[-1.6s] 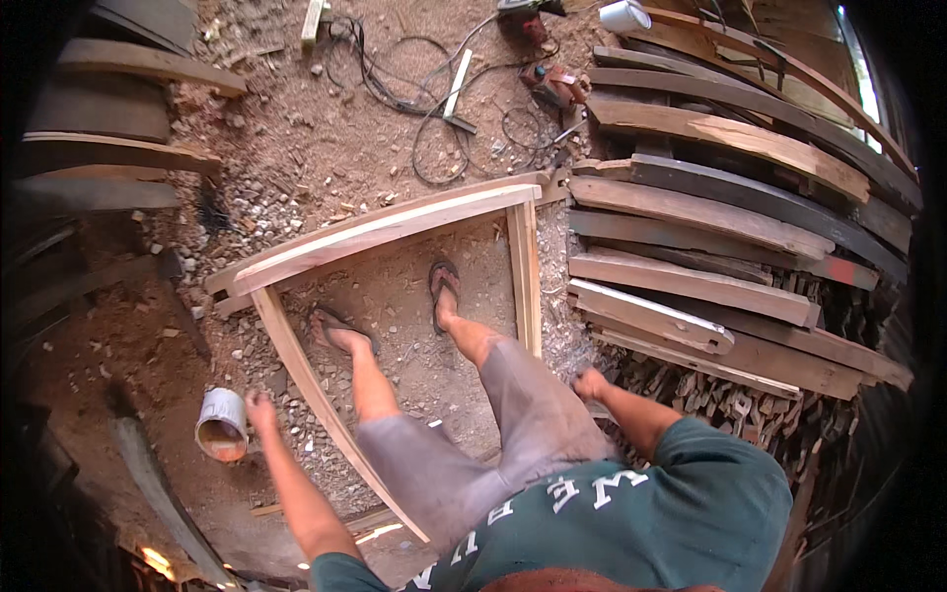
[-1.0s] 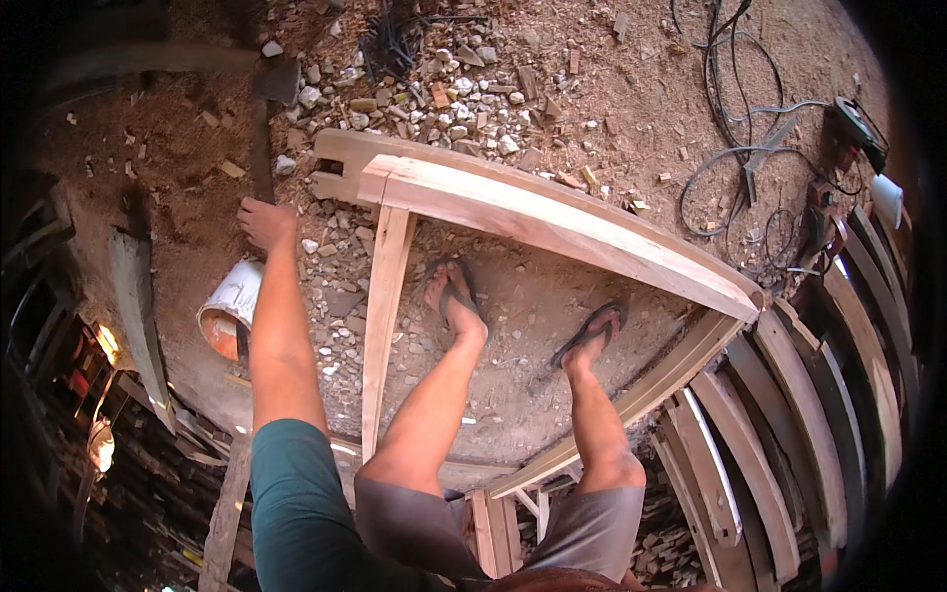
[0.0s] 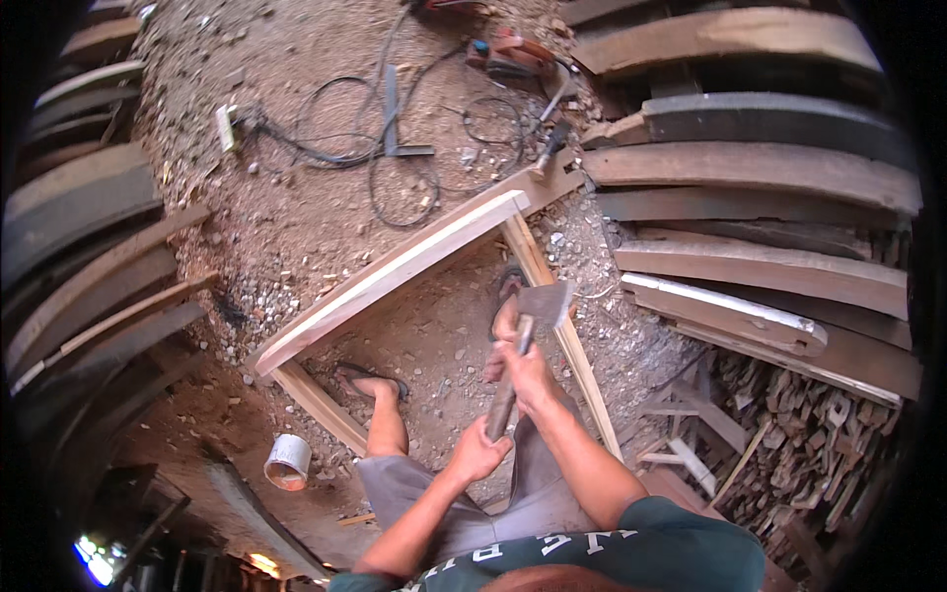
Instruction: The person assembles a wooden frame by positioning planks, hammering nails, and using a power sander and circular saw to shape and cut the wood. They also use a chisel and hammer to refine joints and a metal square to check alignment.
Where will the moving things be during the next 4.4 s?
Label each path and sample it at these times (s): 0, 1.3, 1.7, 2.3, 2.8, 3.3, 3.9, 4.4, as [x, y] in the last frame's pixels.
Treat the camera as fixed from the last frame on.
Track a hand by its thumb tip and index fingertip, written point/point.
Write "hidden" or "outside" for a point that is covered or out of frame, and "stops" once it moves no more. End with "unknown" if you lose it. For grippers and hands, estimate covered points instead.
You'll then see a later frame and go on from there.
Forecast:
axe with wooden handle: [521, 348] [660, 358] [719, 353] [676, 321] [672, 306] [735, 250] [745, 193] [740, 192]
wide chisel with wooden handle: [550, 151] [573, 168] [572, 224] [573, 209] [570, 198] [563, 192] [553, 189] [552, 189]
left hand: [501, 435]/[494, 423] [590, 172]/[592, 140] [587, 239]/[591, 214] [594, 211]/[592, 201] [588, 204]/[589, 191] [580, 196]/[580, 183] [575, 190]/[576, 184] [573, 186]/[571, 181]
right hand: [502, 343]/[507, 337] [617, 362]/[615, 365] [687, 360]/[687, 360] [653, 350]/[657, 349] [651, 341]/[654, 339] [732, 268]/[733, 263] [741, 172]/[741, 175] [722, 166]/[728, 169]

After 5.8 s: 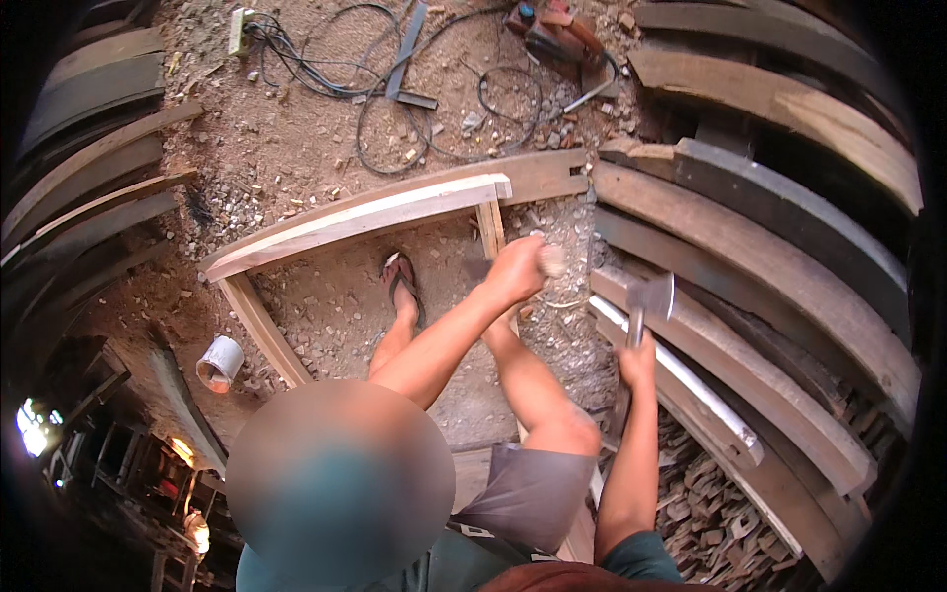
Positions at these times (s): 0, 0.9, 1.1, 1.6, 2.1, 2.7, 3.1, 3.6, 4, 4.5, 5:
axe with wooden handle: [635, 337] [670, 283] [627, 232] [316, 174] [317, 210] [344, 218] [607, 208] [705, 300] [655, 300] [500, 256] [300, 210]
wide chisel with wooden handle: [518, 265] [465, 201] [466, 204] [459, 203] [461, 192] [471, 200] [510, 212] [315, 373] [267, 395] [200, 319] [194, 286]
left hand: [542, 261]/[541, 250] [469, 191]/[460, 192] [464, 193]/[458, 196] [460, 191]/[454, 193] [468, 180]/[461, 179] [476, 187]/[470, 187] [519, 196]/[508, 197] [311, 361]/[306, 363] [261, 386]/[260, 386] [194, 312]/[195, 309] [190, 280]/[189, 278]
right hand: [620, 346]/[630, 328] [658, 305]/[665, 289] [620, 257]/[622, 235] [311, 206]/[298, 191] [309, 238]/[293, 221] [375, 243]/[367, 227] [628, 233]/[619, 210] [709, 322]/[707, 315] [651, 335]/[656, 322] [561, 358]/[585, 350] [311, 250]/[319, 217]

